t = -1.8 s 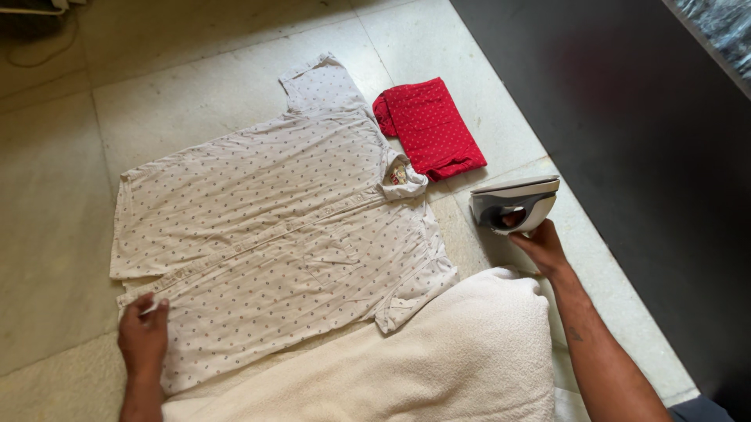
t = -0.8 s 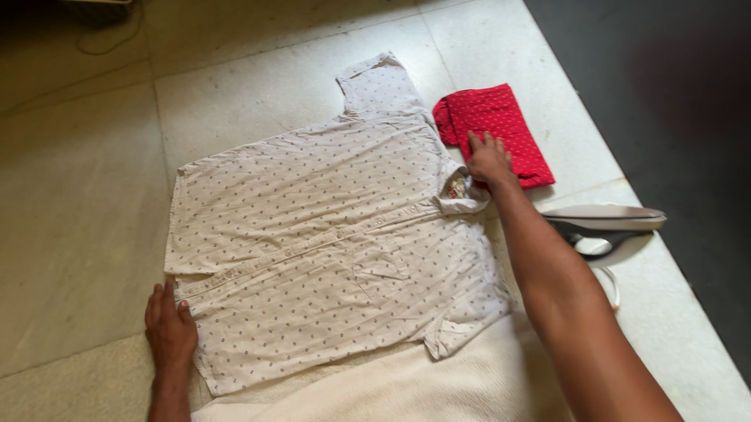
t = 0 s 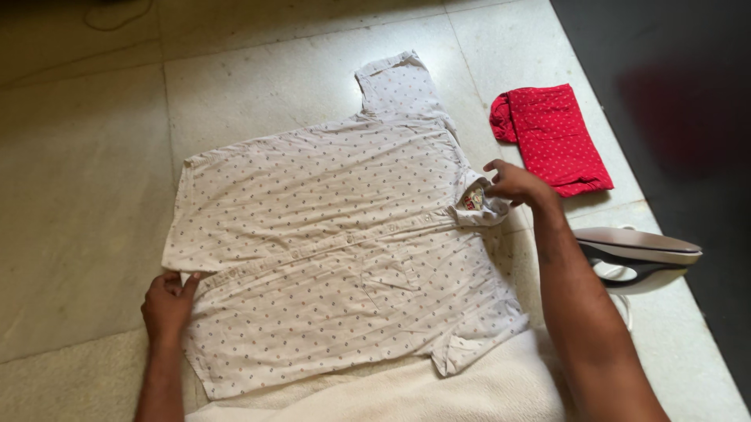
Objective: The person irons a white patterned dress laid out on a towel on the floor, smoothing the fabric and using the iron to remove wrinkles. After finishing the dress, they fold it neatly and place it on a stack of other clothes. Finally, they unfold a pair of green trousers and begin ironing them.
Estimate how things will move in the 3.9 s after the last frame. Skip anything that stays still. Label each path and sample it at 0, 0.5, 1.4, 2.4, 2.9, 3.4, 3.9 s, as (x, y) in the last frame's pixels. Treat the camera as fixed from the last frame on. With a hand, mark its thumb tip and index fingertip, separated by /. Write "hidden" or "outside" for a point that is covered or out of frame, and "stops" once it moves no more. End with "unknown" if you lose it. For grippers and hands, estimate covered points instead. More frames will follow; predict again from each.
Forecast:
white patterned shirt: (338, 244) (341, 249) (327, 25) (345, 257) (340, 257) (356, 269) (352, 265)
left hand: (199, 277)/(177, 278) (202, 298)/(179, 250) outside (188, 339)/(176, 307) (233, 330)/(214, 284) (238, 329)/(208, 280) (233, 329)/(207, 285)

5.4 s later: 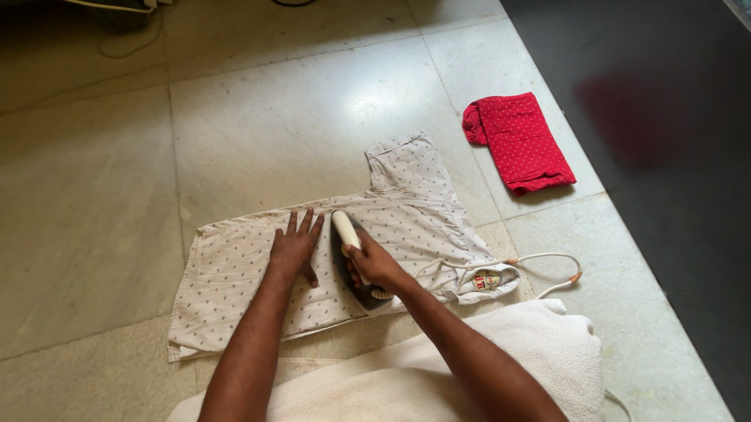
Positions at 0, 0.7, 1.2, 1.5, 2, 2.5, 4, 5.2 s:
grey and white clothes iron: (358, 260) (386, 248) (404, 242) (404, 234) (403, 190) (427, 172) (411, 206) (374, 274)
left hand: (308, 287)/(321, 213) (310, 286)/(321, 211) (309, 286)/(320, 211) (308, 287)/(319, 212) (309, 288)/(319, 212) (311, 287)/(318, 211) (308, 284)/(317, 209) (239, 333)/(215, 277)
right hand: (346, 246)/(346, 234) (379, 228)/(381, 223) (398, 221)/(400, 220) (398, 209)/(398, 208) (397, 168)/(401, 171) (425, 148)/(427, 158) (408, 222)/(400, 211) (368, 289)/(365, 270)

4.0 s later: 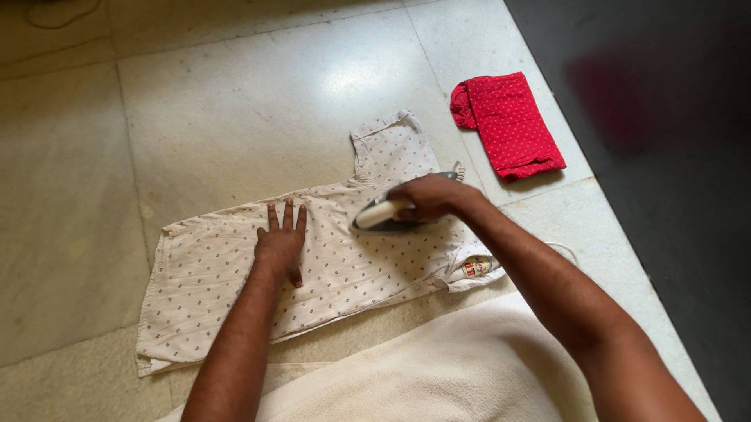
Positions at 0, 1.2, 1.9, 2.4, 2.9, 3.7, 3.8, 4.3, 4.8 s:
grey and white clothes iron: (405, 205) (370, 273) (254, 249) (325, 215) (343, 239) (234, 243) (248, 238) (261, 259) (219, 295)
left hand: (295, 287)/(302, 206) (222, 341)/(192, 282) (217, 347)/(170, 290) (215, 351)/(169, 291) (215, 349)/(170, 290) (216, 352)/(169, 291) (215, 352)/(169, 291) (162, 285)/(180, 256) (172, 267)/(178, 261)
right hand: (400, 219)/(392, 207) (359, 291)/(356, 271) (221, 254)/(243, 240) (301, 207)/(318, 200) (326, 240)/(328, 216) (214, 244)/(215, 223) (233, 238)/(231, 215) (246, 262)/(243, 240) (204, 312)/(187, 292)

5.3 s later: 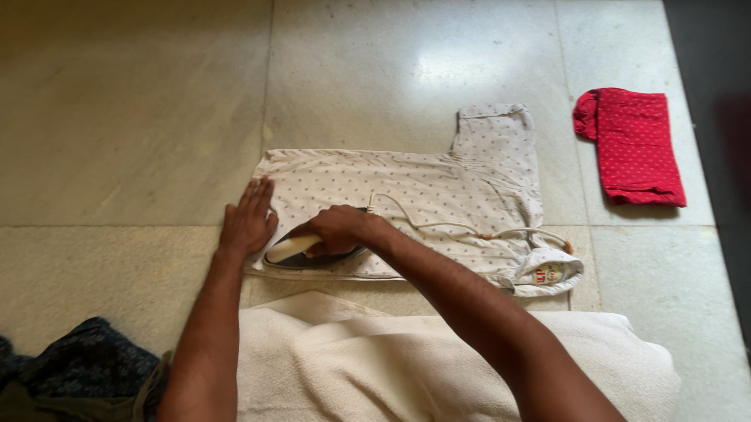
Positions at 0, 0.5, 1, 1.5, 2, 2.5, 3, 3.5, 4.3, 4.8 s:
grey and white clothes iron: (315, 244) (374, 252) (454, 256) (467, 257) (430, 228) (481, 205) (488, 172) (519, 156) (517, 201) (526, 224)
left hand: (274, 214)/(270, 181) (283, 216)/(267, 182) (279, 216)/(264, 181) (288, 218)/(273, 180) (315, 270)/(309, 209) (314, 271)/(307, 208) (315, 271)/(309, 209) (315, 271)/(310, 208) (414, 212)/(435, 188) (417, 212)/(438, 189)
right hand: (309, 258)/(288, 238) (371, 268)/(349, 245) (459, 277)/(435, 248) (470, 273)/(452, 244) (427, 228)/(415, 203) (487, 194)/(483, 171) (492, 157)/(493, 134) (524, 140)/(532, 119) (519, 217)/(505, 198) (520, 248)/(515, 227)

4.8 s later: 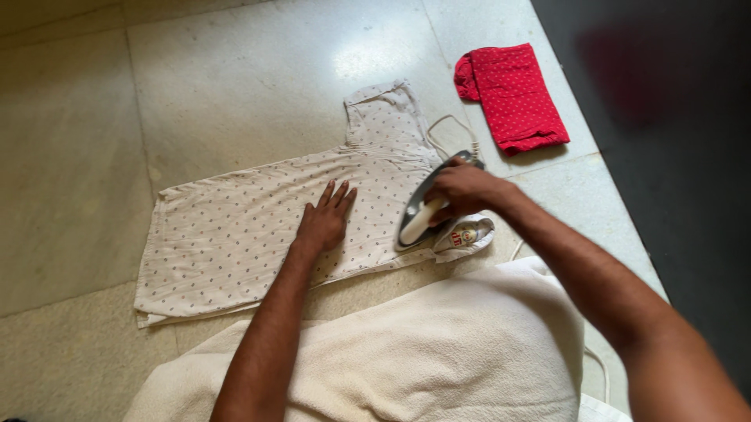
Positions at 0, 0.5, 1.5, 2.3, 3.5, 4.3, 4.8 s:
grey and white clothes iron: (434, 203) (409, 219) (332, 192) (238, 223) (403, 225) (517, 155) (734, 234)
left hand: (337, 216)/(353, 188) (340, 219)/(347, 188) (210, 310)/(166, 253) (169, 286)/(166, 256) (160, 288)/(154, 256) (163, 283)/(142, 257) (233, 238)/(218, 212)
right hand: (434, 227)/(427, 208) (406, 245)/(400, 225) (311, 177)/(330, 173) (219, 231)/(219, 218) (407, 234)/(391, 212) (530, 173)/(531, 153) (714, 253)/(743, 235)

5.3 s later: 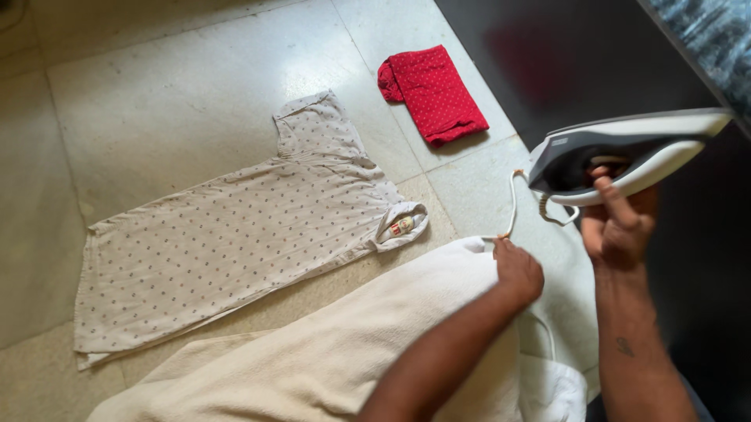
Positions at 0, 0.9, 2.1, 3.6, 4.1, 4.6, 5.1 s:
white patterned shirt: (252, 234) (252, 234) (252, 234) (285, 248) (294, 259) (295, 271) (289, 255)
grey and white clothes iron: (616, 158) (530, 176) (515, 181) (535, 191) stops
left hand: (531, 275)/(518, 257) (524, 300)/(527, 290) (516, 329)/(526, 313) (145, 371)/(143, 364) (190, 295)/(184, 287) (311, 146)/(299, 145) (308, 129)/(307, 127)
right hand: (597, 184)/(628, 153) (528, 203)/(531, 175) (516, 204)/(519, 187) (420, 243)/(413, 236) (390, 159)/(392, 148) (364, 121)/(369, 114) (373, 100)/(370, 85)

